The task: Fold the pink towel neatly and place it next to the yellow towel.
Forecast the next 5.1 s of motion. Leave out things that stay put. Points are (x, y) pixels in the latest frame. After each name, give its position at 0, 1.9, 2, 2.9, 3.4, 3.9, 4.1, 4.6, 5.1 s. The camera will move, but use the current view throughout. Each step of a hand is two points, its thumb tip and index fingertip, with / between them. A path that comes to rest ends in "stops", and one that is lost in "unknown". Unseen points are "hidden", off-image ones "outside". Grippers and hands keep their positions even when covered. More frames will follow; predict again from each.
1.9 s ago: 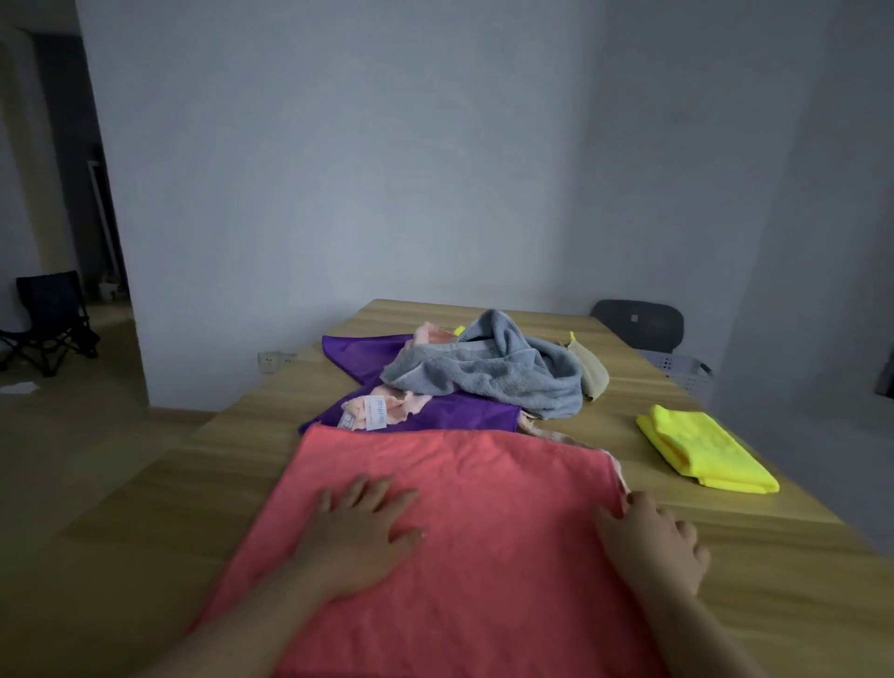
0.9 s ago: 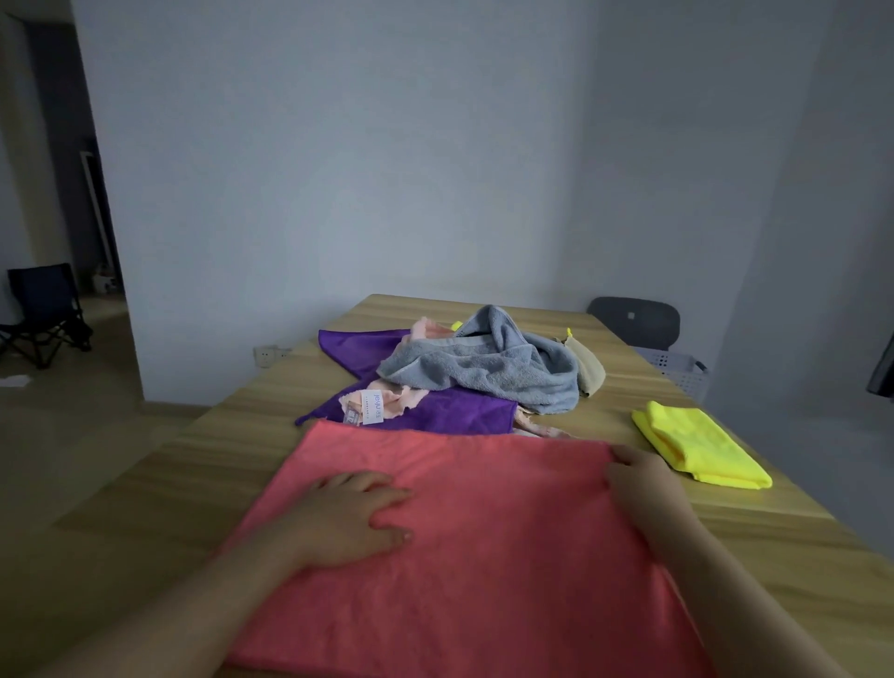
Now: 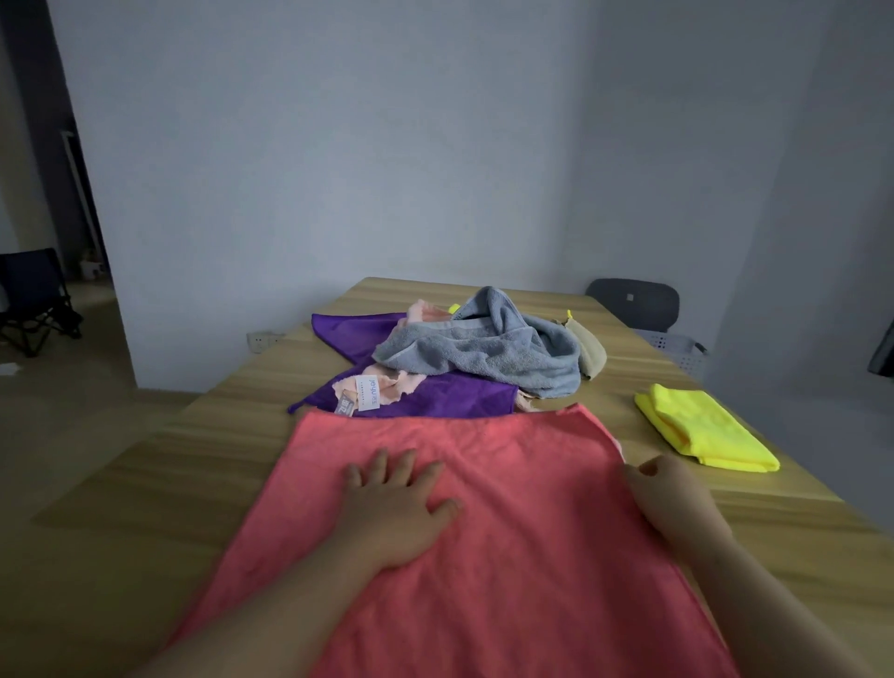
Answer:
pink towel: (461, 531) (326, 542) (338, 545) (476, 540) (475, 529) (479, 527) (480, 524) (474, 529) (473, 530)
right hand: (617, 462)/(631, 485) (331, 469)/(338, 466) (337, 479)/(343, 478) (489, 526)/(504, 498) (499, 519)/(512, 482) (592, 519)/(593, 516) (596, 602)/(596, 561) (627, 661)/(611, 627) (646, 649)/(638, 638)

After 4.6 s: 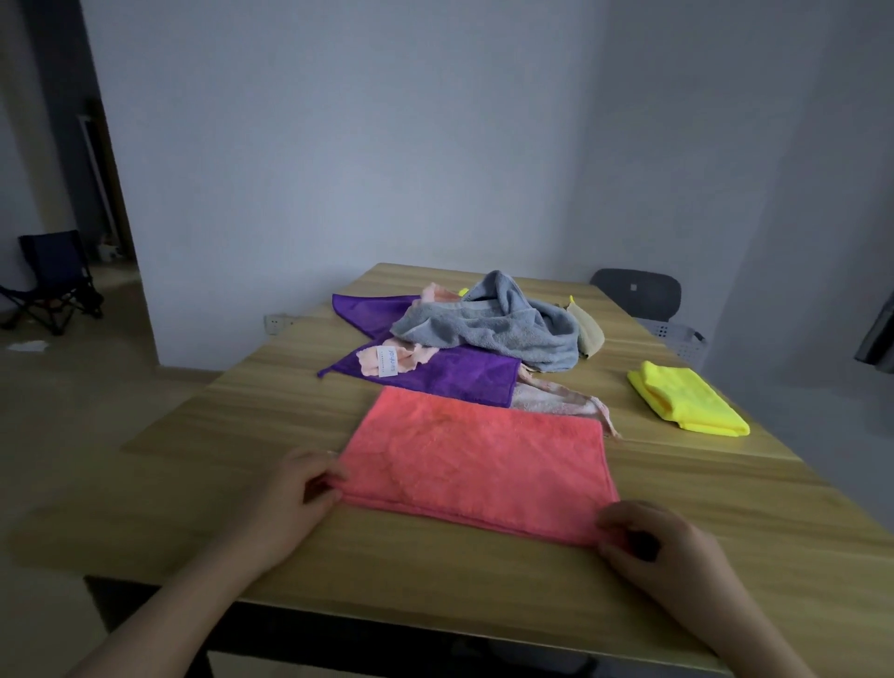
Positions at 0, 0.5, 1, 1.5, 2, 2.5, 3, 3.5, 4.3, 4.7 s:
pink towel: (479, 461) (479, 462) (483, 463) (478, 474) (479, 473) (477, 473) (481, 471) (414, 452) (444, 468) (442, 476)
left hand: (337, 495)/(353, 485) (348, 495)/(359, 483) (343, 497)/(355, 495) (341, 504)/(331, 495) (382, 465)/(403, 459) (391, 428)/(371, 393) (387, 423)/(396, 397) (355, 428)/(369, 410) (396, 444)/(402, 432) (429, 436)/(425, 404)
right hand: (599, 563)/(587, 536) (615, 556)/(607, 541) (622, 551)/(622, 547) (630, 545)/(637, 534) (578, 491)/(594, 504) (594, 473)/(606, 481) (595, 452)/(592, 451) (407, 391)/(406, 388) (481, 454)/(484, 433) (447, 430)/(459, 400)

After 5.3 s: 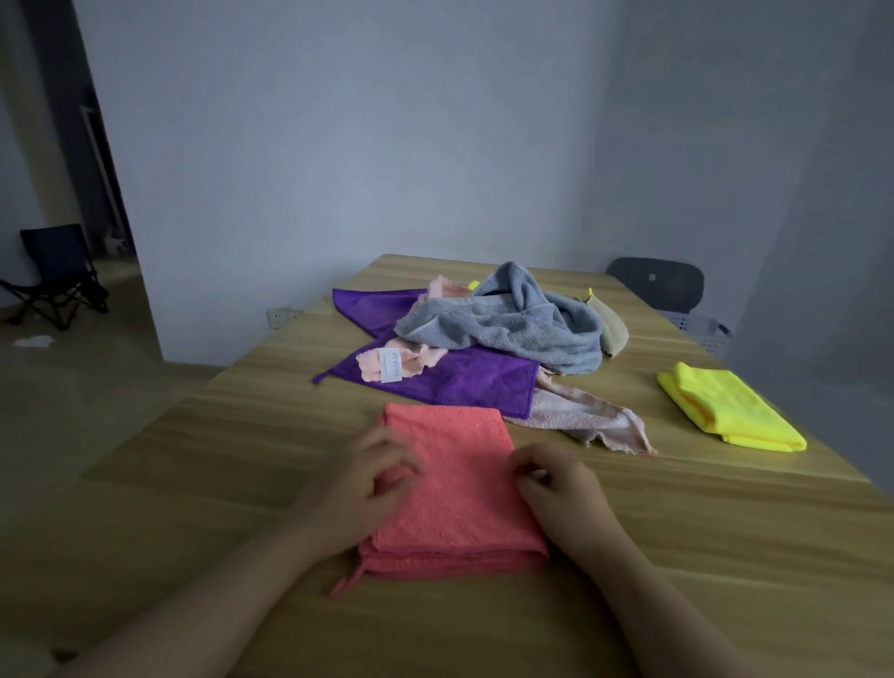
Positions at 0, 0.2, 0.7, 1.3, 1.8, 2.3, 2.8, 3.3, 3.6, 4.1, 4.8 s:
pink towel: (454, 489) (450, 483) (448, 476) (456, 438) (454, 438) (445, 440) (448, 433) (462, 456) (448, 454) (482, 469) (798, 537)
left hand: (419, 478)/(427, 465) (426, 590)/(442, 502) (408, 495)/(417, 491) (423, 439)/(389, 364) (410, 426)/(413, 424) (403, 428)/(418, 399) (407, 385)/(405, 396) (447, 436)/(399, 360) (406, 424)/(429, 407) (407, 424)/(424, 405) (645, 481)/(646, 447)
right hand: (517, 478)/(500, 470) (486, 580)/(472, 506) (493, 521)/(497, 512) (499, 446)/(491, 450) (505, 424)/(518, 397) (457, 448)/(459, 433) (473, 433)/(482, 431) (485, 440)/(508, 410) (450, 441)/(445, 410) (434, 466)/(444, 422) (742, 520)/(728, 479)

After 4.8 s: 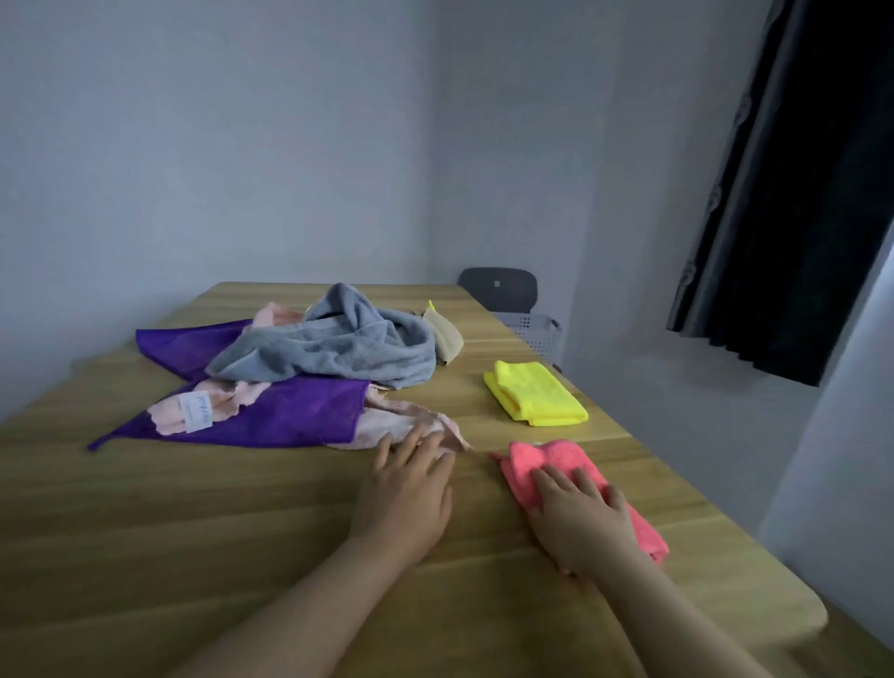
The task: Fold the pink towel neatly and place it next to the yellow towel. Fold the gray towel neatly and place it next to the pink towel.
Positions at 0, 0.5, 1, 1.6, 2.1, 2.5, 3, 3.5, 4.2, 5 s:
pink towel: (576, 496) (583, 449) (571, 421) stops
gray towel: (335, 344) (335, 344) (335, 344) (335, 344) (335, 344) (341, 341) (264, 345) (309, 415) (328, 415) (293, 343)
left hand: (454, 479)/(457, 446) (457, 435)/(441, 379) (446, 430)/(429, 393) (331, 437)/(328, 408) (303, 394)/(312, 372) (315, 360)/(314, 374) (169, 261)/(194, 285) (290, 441)/(292, 436) (335, 456)/(354, 451) (259, 280)/(257, 258)
right hand: (533, 493)/(526, 459) (537, 430)/(542, 413) (528, 402)/(538, 392) (364, 453)/(364, 420) (368, 422)/(372, 405) (369, 423)/(372, 405) (400, 424)/(403, 405) (384, 443)/(388, 419) (358, 420)/(355, 410) (382, 408)/(369, 395)

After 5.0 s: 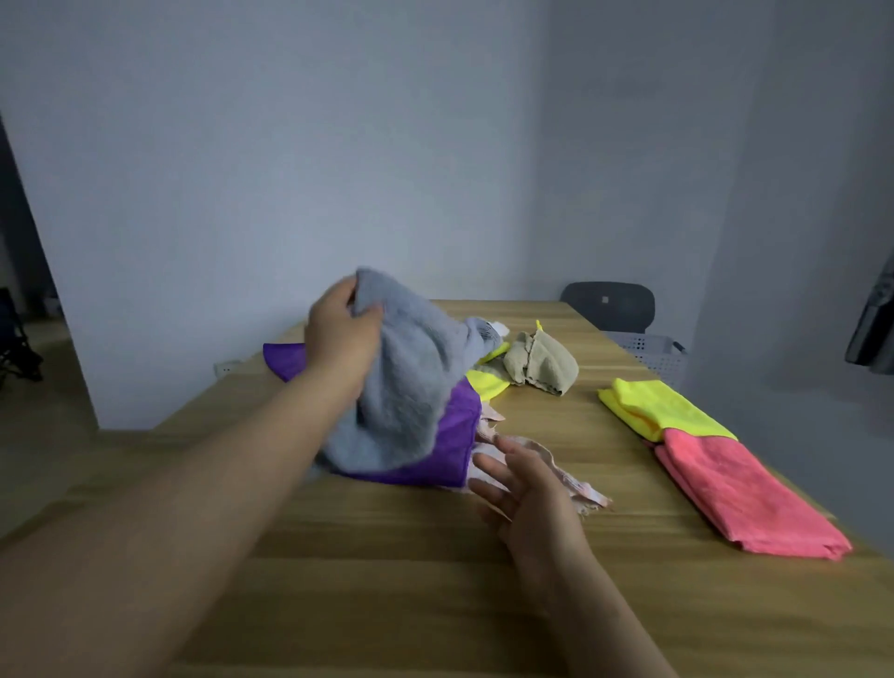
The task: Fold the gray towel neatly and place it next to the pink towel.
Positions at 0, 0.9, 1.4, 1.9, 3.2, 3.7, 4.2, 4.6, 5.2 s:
gray towel: (402, 370) (378, 499) (348, 508) (350, 519) (282, 509) (311, 535) (331, 543) (310, 558) (391, 580)
left hand: (373, 305)/(372, 281) (399, 538)/(401, 510) (253, 388)/(229, 353) (327, 519)/(353, 495) (472, 413)/(525, 383) (450, 576)/(447, 526) (491, 604)/(485, 548) (463, 574)/(455, 556) (533, 568)/(528, 524)
right hand: (500, 453)/(483, 436) (475, 478)/(479, 529) (449, 530)/(448, 480) (464, 537)/(459, 531) (570, 468)/(559, 455) (586, 552)/(584, 515) (620, 564)/(635, 512) (569, 526)/(559, 513) (709, 519)/(710, 484)

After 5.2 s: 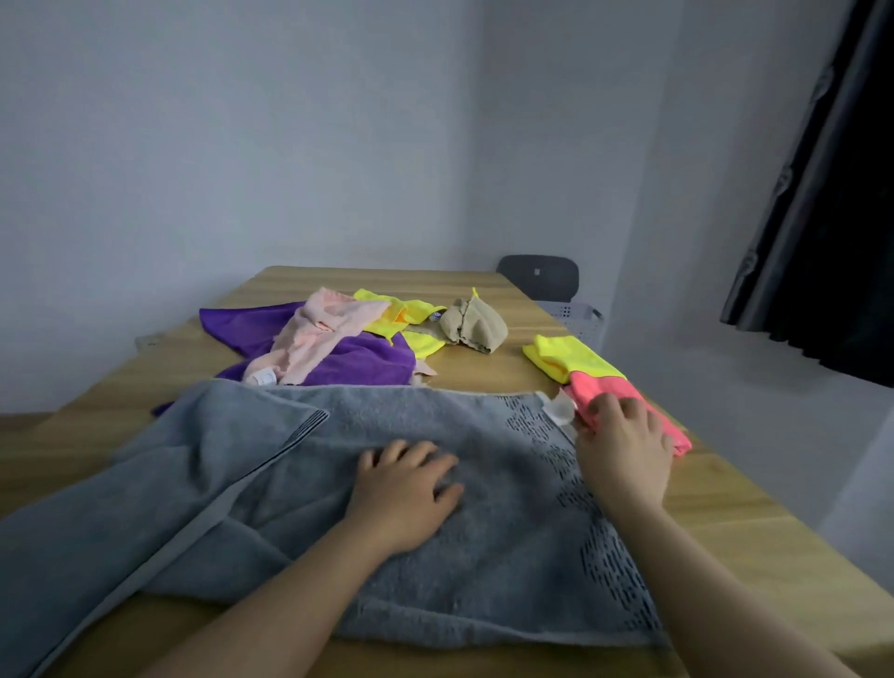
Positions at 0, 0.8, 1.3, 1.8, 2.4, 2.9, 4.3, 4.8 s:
gray towel: (342, 503) (360, 510) (386, 481) (351, 487) (336, 493) (354, 502) (407, 523) (382, 517)
left hand: (461, 477)/(458, 447) (272, 468)/(269, 466) (146, 378)/(164, 370) (106, 392)/(120, 369) outside outside (297, 502)/(290, 452) (288, 331)/(305, 310)
right hand: (593, 429)/(596, 405) (369, 445)/(370, 420) (353, 454)/(356, 433) (125, 557)/(137, 520) (22, 641)/outside (224, 513)/(211, 525) (356, 488)/(375, 438) (409, 437)/(407, 464)

